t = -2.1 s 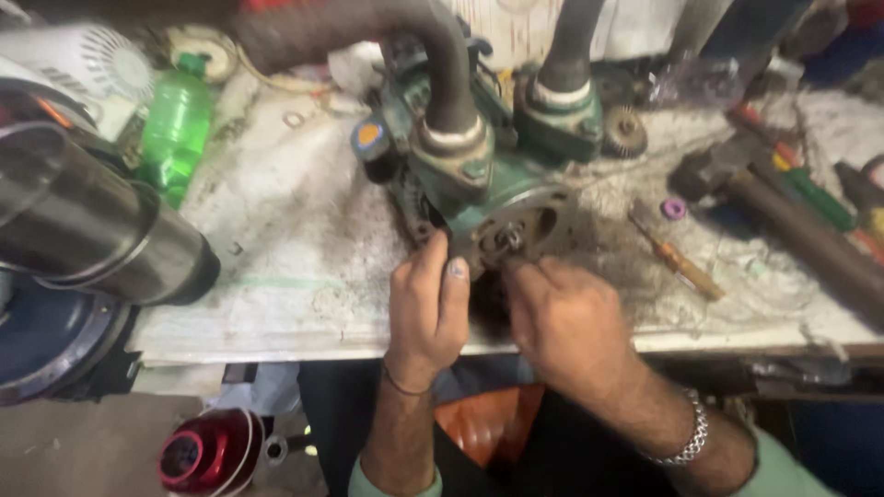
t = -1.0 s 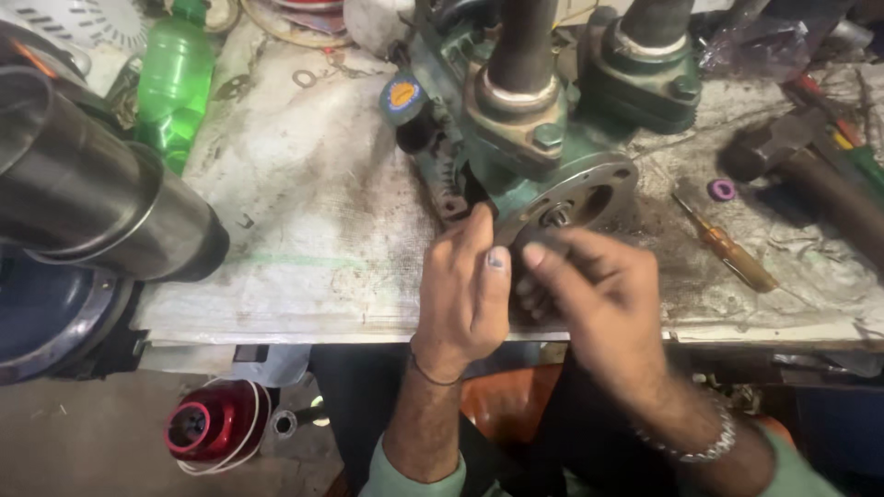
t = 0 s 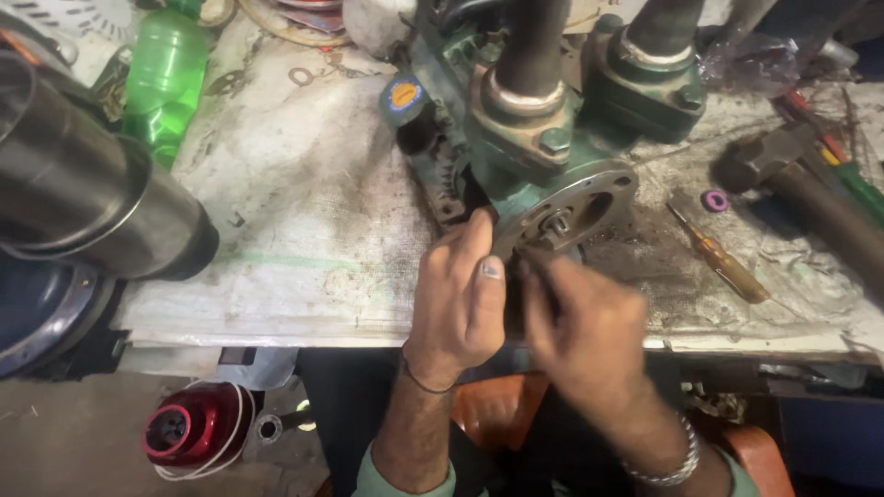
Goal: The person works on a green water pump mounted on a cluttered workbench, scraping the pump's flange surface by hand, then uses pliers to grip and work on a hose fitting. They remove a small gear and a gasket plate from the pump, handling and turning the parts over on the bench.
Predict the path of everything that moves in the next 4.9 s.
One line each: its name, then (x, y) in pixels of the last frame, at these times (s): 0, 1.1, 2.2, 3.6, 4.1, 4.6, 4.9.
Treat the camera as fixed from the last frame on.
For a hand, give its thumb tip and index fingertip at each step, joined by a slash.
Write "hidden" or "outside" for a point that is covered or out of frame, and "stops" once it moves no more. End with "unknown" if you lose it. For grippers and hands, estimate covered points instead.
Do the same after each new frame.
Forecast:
small grey piece of sandpaper: (533, 265) (573, 240) (587, 230) (540, 236) (588, 217) (574, 293) (617, 269)
left hand: (494, 264)/(497, 214) (501, 257)/(496, 201) (494, 252)/(494, 204) (499, 239)/(492, 195) (494, 237)/(492, 194) (495, 247)/(483, 210) (506, 255)/(491, 230)
right hand: (524, 275)/(522, 252) (586, 253)/(572, 232) (594, 258)/(575, 225) (559, 257)/(547, 236) (602, 249)/(571, 213) (584, 311)/(577, 283) (616, 286)/(617, 256)

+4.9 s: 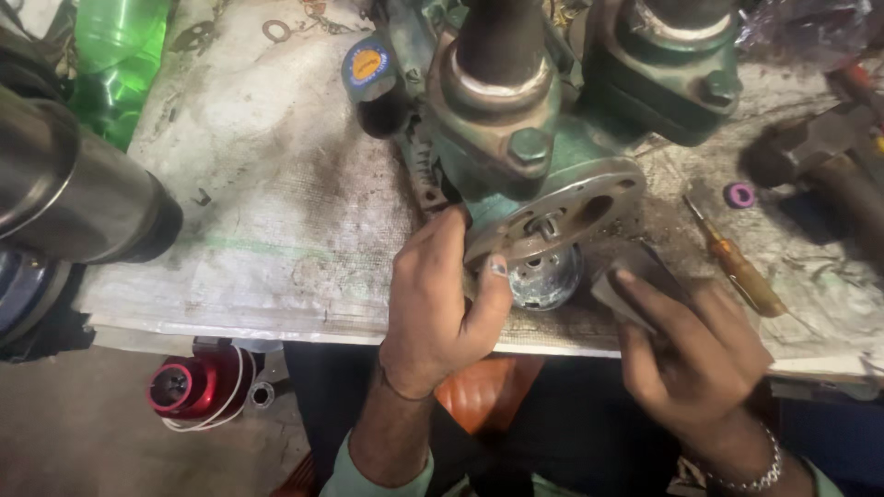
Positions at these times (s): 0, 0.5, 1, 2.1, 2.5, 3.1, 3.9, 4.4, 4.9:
small grey piece of sandpaper: (633, 284) (632, 292) (620, 286) (610, 273) (599, 269) (586, 268) (599, 264) (595, 267) (634, 233)
left hand: (497, 262)/(481, 231) (487, 275)/(479, 237) (542, 261)/(480, 207) (540, 227)/(535, 201) (542, 224)/(533, 200) (516, 228)/(532, 212) (519, 235)/(464, 242) (497, 237)/(432, 233) (515, 220)/(447, 194)
right hand: (629, 302)/(633, 269) (624, 322)/(627, 278) (611, 320)/(619, 278) (607, 304)/(608, 262) (598, 297)/(599, 256) (585, 295)/(585, 252) (598, 292)/(598, 248) (592, 298)/(593, 255) (626, 262)/(631, 221)

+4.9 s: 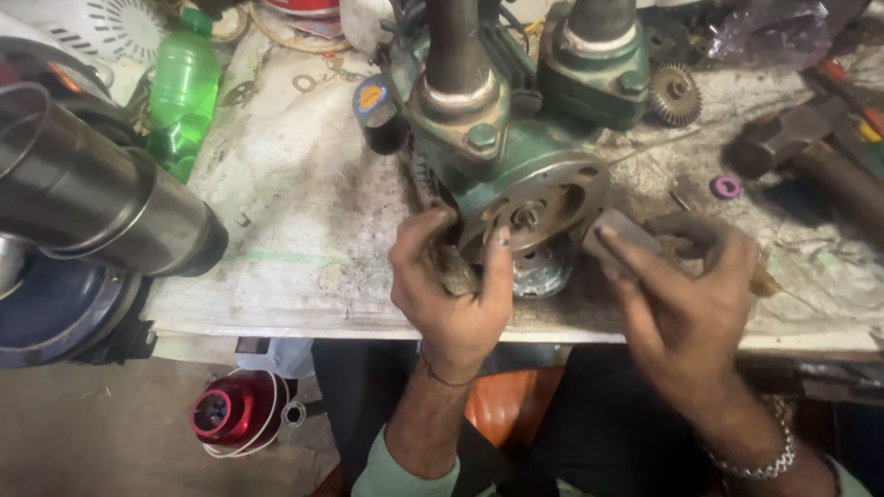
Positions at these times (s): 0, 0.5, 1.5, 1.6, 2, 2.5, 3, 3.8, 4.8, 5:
small grey piece of sandpaper: (619, 240) (588, 216) (582, 212) (574, 234) (565, 235) (583, 233) (602, 218) (600, 236) (583, 225) (603, 220)
left hand: (502, 233)/(436, 211) (505, 222)/(470, 207) (491, 227)/(464, 212) (499, 232)/(468, 210) (541, 235)/(463, 200) (541, 236)/(464, 203) (542, 236)/(468, 202) (540, 238)/(464, 202) (538, 237)/(466, 203) (540, 236)/(477, 205)
right hand: (616, 270)/(613, 229) (574, 220)/(596, 191) (577, 229)/(589, 205) (562, 245)/(575, 224) (561, 241)/(580, 243) (568, 241)/(586, 241) (580, 219)/(598, 218) (582, 238)/(600, 244) (578, 238)/(601, 249) (587, 238)/(610, 251)

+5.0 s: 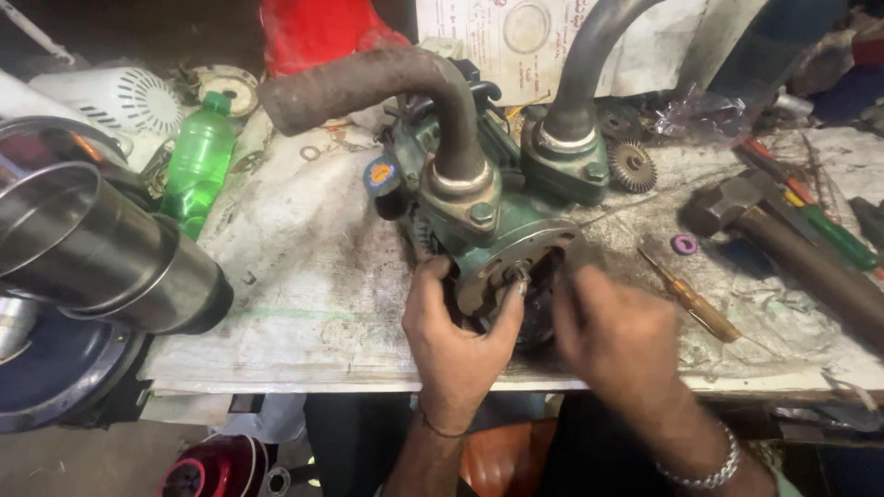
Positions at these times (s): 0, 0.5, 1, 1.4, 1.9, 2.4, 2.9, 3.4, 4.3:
small grey piece of sandpaper: (572, 271) (538, 287) (568, 273) (543, 284) (572, 270) (584, 261) (555, 284) (533, 286) (541, 292)
left hand: (516, 286)/(460, 259) (517, 286)/(473, 265) (518, 287)/(481, 272) stops
right hand: (559, 288)/(580, 299) (534, 311)/(548, 304) (554, 294)/(574, 301) (543, 304)/(548, 280) (559, 294)/(579, 300) (562, 276)/(568, 254) (551, 302)/(555, 287) (538, 298)/(546, 272) (542, 300)/(548, 275)

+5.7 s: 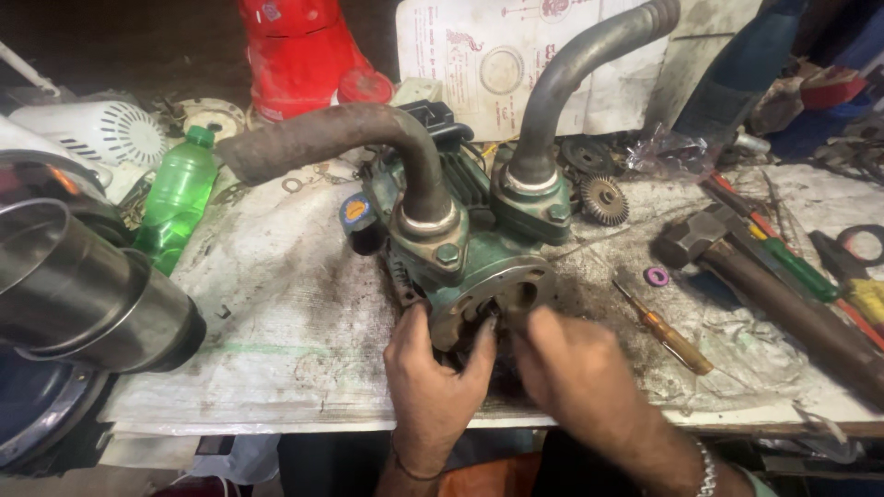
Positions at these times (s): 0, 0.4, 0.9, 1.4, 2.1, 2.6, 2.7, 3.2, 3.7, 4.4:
small grey piece of sandpaper: (522, 320) (536, 312) (523, 323) (531, 321) (535, 319) (564, 309) (538, 320) (534, 325) (547, 321) (550, 317)
right hand: (521, 341)/(534, 331) (528, 329)/(545, 327) (524, 342)/(527, 320) (531, 336)/(533, 318) (529, 335)/(536, 325) (545, 313)/(552, 302) (537, 329)/(543, 318) (533, 342)/(534, 324) (531, 335)/(532, 318) (529, 333)/(536, 318)

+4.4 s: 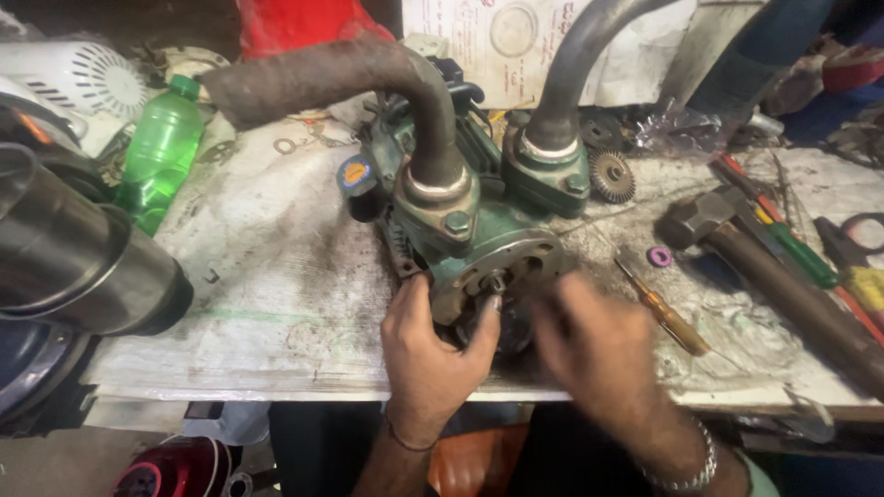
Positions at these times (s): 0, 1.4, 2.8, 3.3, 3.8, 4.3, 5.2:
small grey piece of sandpaper: (550, 293) (560, 287) (558, 287) (555, 292) (548, 292) (566, 280) (568, 283)
right hand: (528, 308)/(536, 293) (534, 293)/(552, 290) (528, 298)/(541, 290) (534, 299)/(556, 300) (541, 308)/(550, 281) (547, 297)/(564, 290) (539, 289)/(558, 287)

